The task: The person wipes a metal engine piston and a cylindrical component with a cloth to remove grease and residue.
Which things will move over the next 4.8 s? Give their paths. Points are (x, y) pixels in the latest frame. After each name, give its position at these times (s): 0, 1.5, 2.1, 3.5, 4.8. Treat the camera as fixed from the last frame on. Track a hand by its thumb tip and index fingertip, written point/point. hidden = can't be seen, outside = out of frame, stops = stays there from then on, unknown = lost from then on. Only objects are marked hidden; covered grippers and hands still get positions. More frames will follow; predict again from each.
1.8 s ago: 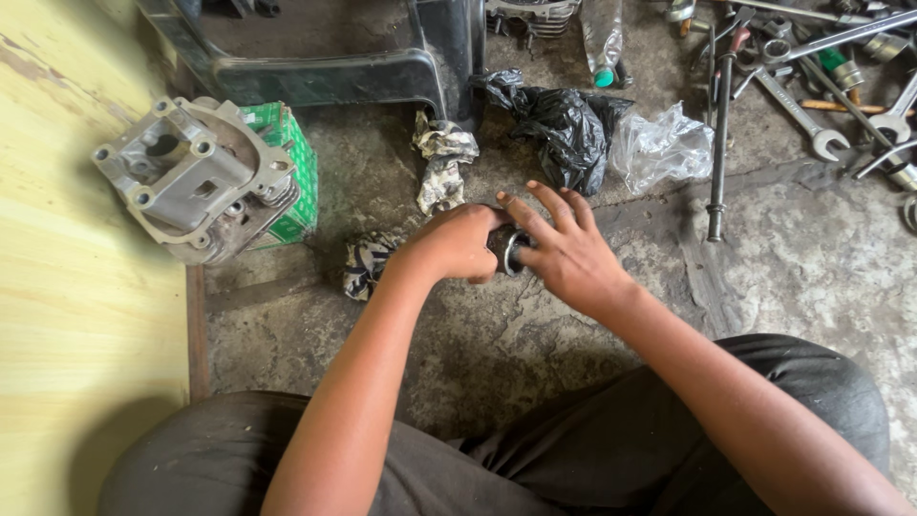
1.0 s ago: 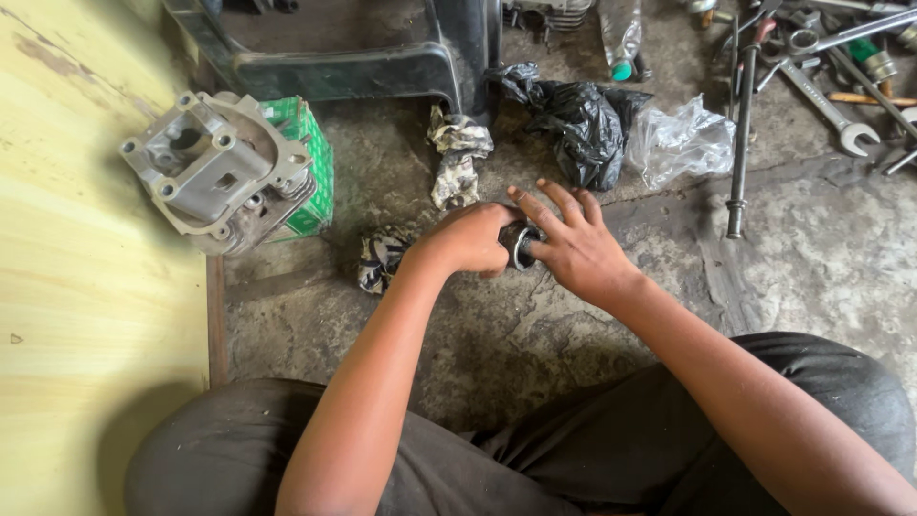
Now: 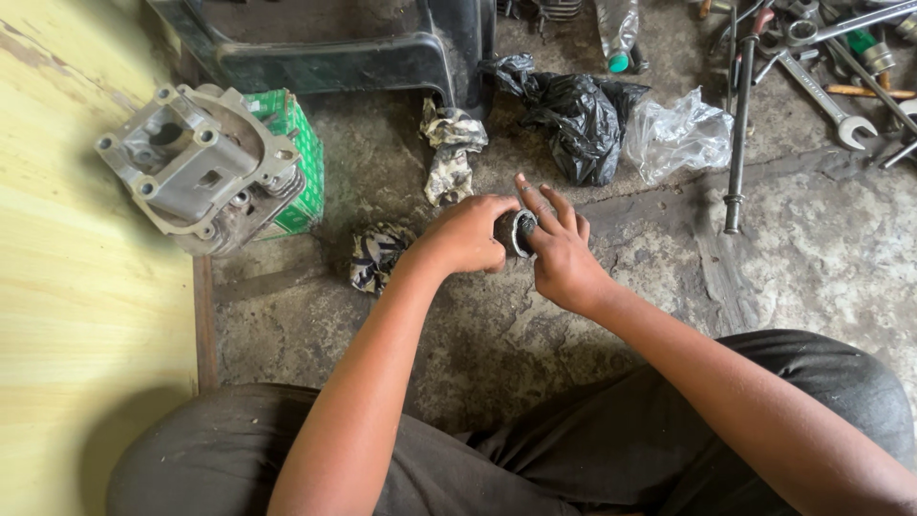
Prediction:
greasy cylindrical metal cup: (514, 232) (349, 97) (349, 99) (532, 208) (528, 208)
left hand: (489, 264)/(513, 214) (390, 131)/(359, 91) (388, 138)/(362, 87) (525, 247)/(548, 187) (536, 243)/(542, 187)
right hand: (553, 257)/(526, 242) (372, 295)/(397, 252) (372, 263)/(393, 242) (574, 233)/(554, 232) (567, 247)/(551, 232)

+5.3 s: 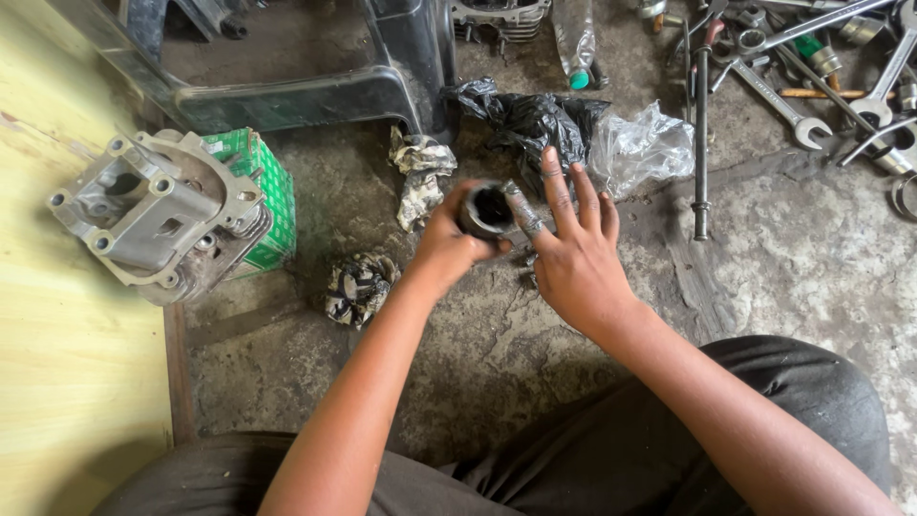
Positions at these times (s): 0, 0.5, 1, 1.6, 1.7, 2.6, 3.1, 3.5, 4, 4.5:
greasy cylindrical metal cup: (486, 211) (265, 113) (302, 117) (305, 118) (304, 119) (476, 208) (492, 221) (492, 221) (494, 220) (475, 199)
left hand: (513, 253)/(499, 195) (332, 126)/(253, 85) (349, 148)/(288, 96) (342, 152)/(287, 104) (342, 154)/(293, 105) (501, 257)/(501, 187) (500, 265)/(518, 196) (501, 253)/(515, 195) (502, 250)/(516, 198) (497, 247)/(495, 180)
right hand: (550, 247)/(513, 197) (438, 295)/(403, 267) (401, 280)/(382, 283) (426, 266)/(412, 272) (445, 260)/(426, 266) (546, 240)/(518, 211) (543, 247)/(505, 248) (534, 251)/(503, 244) (546, 247)/(515, 249) (549, 246)/(526, 240)

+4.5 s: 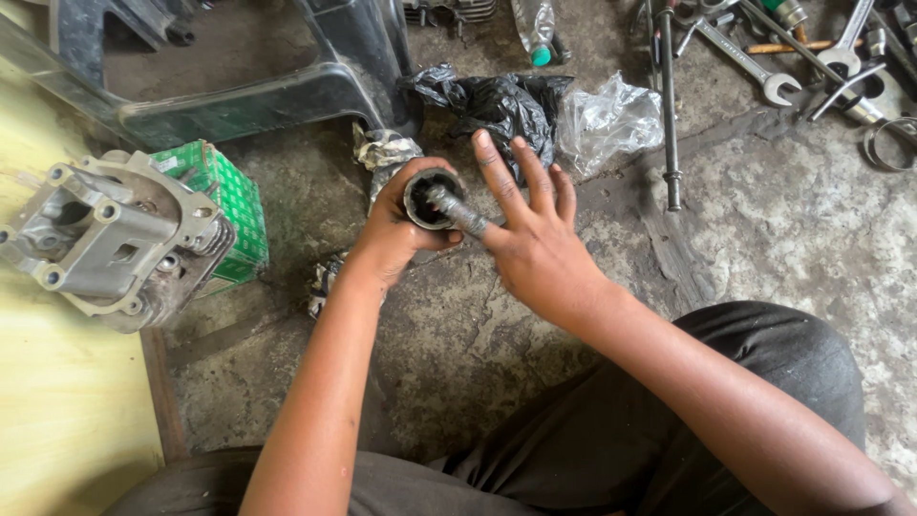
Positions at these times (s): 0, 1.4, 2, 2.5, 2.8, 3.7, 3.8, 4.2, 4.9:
greasy cylindrical metal cup: (433, 199) (454, 215) (469, 221) (463, 211) (451, 202) (475, 208) (476, 209) (470, 203) (472, 213)
left hand: (461, 246)/(451, 178) (474, 257)/(473, 190) (484, 263)/(487, 195) (477, 252)/(480, 190) (472, 243)/(463, 178) (490, 233)/(472, 173) (487, 236)/(472, 174) (482, 231)/(466, 173) (485, 230)/(457, 183)
right hand: (512, 240)/(489, 236) (509, 242)/(476, 230) (500, 240)/(496, 242) (504, 242)/(478, 225) (511, 248)/(481, 224) (499, 255)/(479, 228) (507, 253)/(493, 238) (507, 260)/(487, 214) (516, 247)/(496, 236)

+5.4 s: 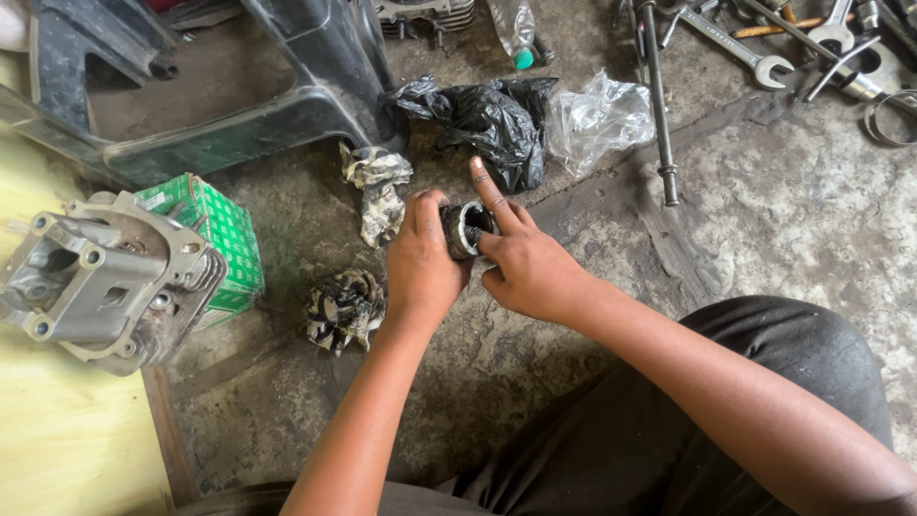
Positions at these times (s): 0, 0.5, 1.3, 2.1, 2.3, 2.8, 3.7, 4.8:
greasy cylindrical metal cup: (463, 229) (464, 229) (445, 223) (467, 233) (467, 232) (475, 236) (476, 225) (168, 183)
left hand: (468, 250)/(441, 197) (472, 249)/(438, 197) (478, 239)/(425, 194) (453, 243)/(438, 201) (439, 235)/(437, 199) (457, 228)/(451, 202) (446, 240)/(451, 189) (217, 155)/(165, 176)
right hand: (493, 272)/(489, 261) (492, 274)/(500, 269) (511, 262)/(503, 250) (487, 270)/(474, 263) (485, 274)/(470, 263) (475, 287)/(460, 249) (488, 289)/(488, 265) (440, 315)/(453, 308)

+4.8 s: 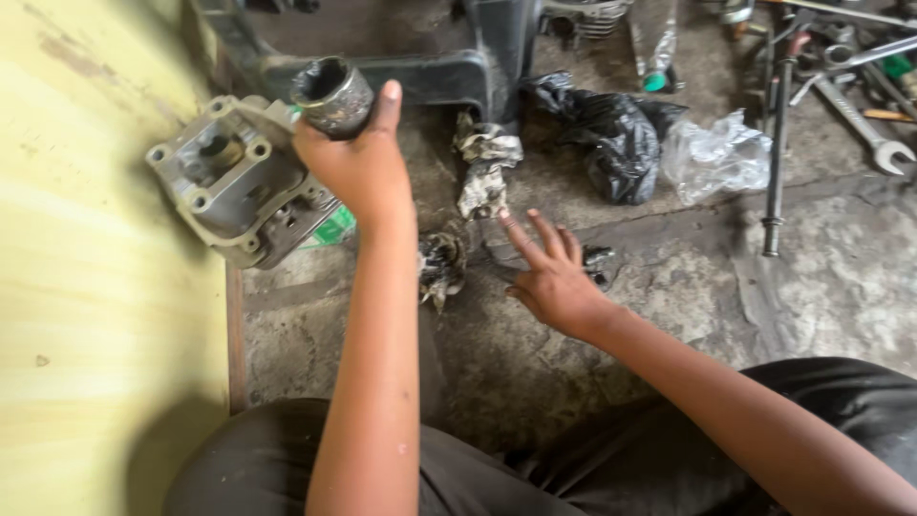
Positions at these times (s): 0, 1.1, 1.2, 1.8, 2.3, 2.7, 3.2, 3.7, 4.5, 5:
greasy cylindrical metal cup: (334, 97) (334, 103) (338, 102) (355, 120) (391, 128) (537, 234) (568, 263) (566, 265) (543, 224) (541, 231)
dark-striped greasy cloth: (440, 267) (440, 267) (440, 267) (440, 267) (453, 304) (584, 269) (596, 268) (593, 274) (603, 239) (571, 249)
left hand: (387, 83)/(330, 90) (389, 88)/(358, 103) (388, 90)/(357, 99) (404, 118)/(375, 115) (422, 170)/(381, 125) (523, 252)/(537, 214) (552, 295)/(549, 253) (534, 287)/(541, 256) (536, 253)/(548, 203) (524, 258)/(542, 194)
right hand: (514, 291)/(526, 289) (447, 293)/(462, 283) (462, 304)/(478, 288) (516, 259)/(512, 240) (456, 300)/(452, 271) (592, 249)/(591, 225) (607, 244)/(605, 191) (595, 264)/(591, 225) (639, 229)/(644, 203) (597, 272)/(573, 254)

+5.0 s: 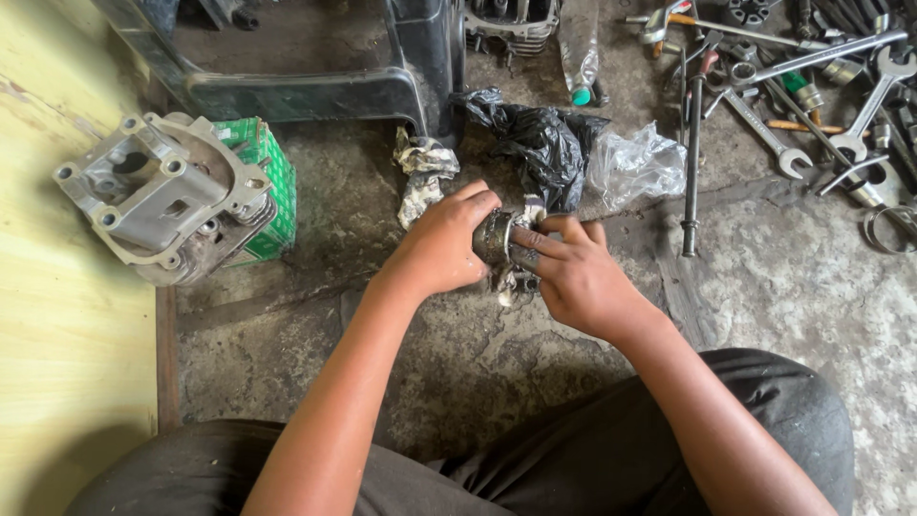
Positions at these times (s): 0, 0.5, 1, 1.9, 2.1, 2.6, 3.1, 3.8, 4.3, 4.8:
greasy cylindrical metal cup: (494, 238) (498, 250) (489, 226) (498, 230) (499, 249) (524, 260) (525, 241) (480, 213) (471, 204) (485, 206)
dark-striped greasy cloth: (521, 255) (512, 270) (515, 244) (530, 234) (533, 254) (545, 260) (553, 263) (617, 223) (687, 219) (622, 234)
left hand: (479, 265)/(495, 202) (461, 266)/(493, 231) (476, 256)/(500, 201) (474, 262)/(488, 213) (488, 290)/(495, 228) (494, 279)/(511, 243) (493, 249)/(524, 218) (501, 256)/(494, 183) (493, 253)/(490, 181) (503, 274)/(499, 125)
right hand: (550, 278)/(527, 260) (522, 298)/(520, 302) (571, 245)/(551, 231) (530, 270)/(523, 249) (530, 302)/(513, 260) (540, 262)/(532, 273) (554, 242)/(534, 243) (781, 182)/(649, 180) (828, 187)/(715, 178) (723, 201)/(636, 197)

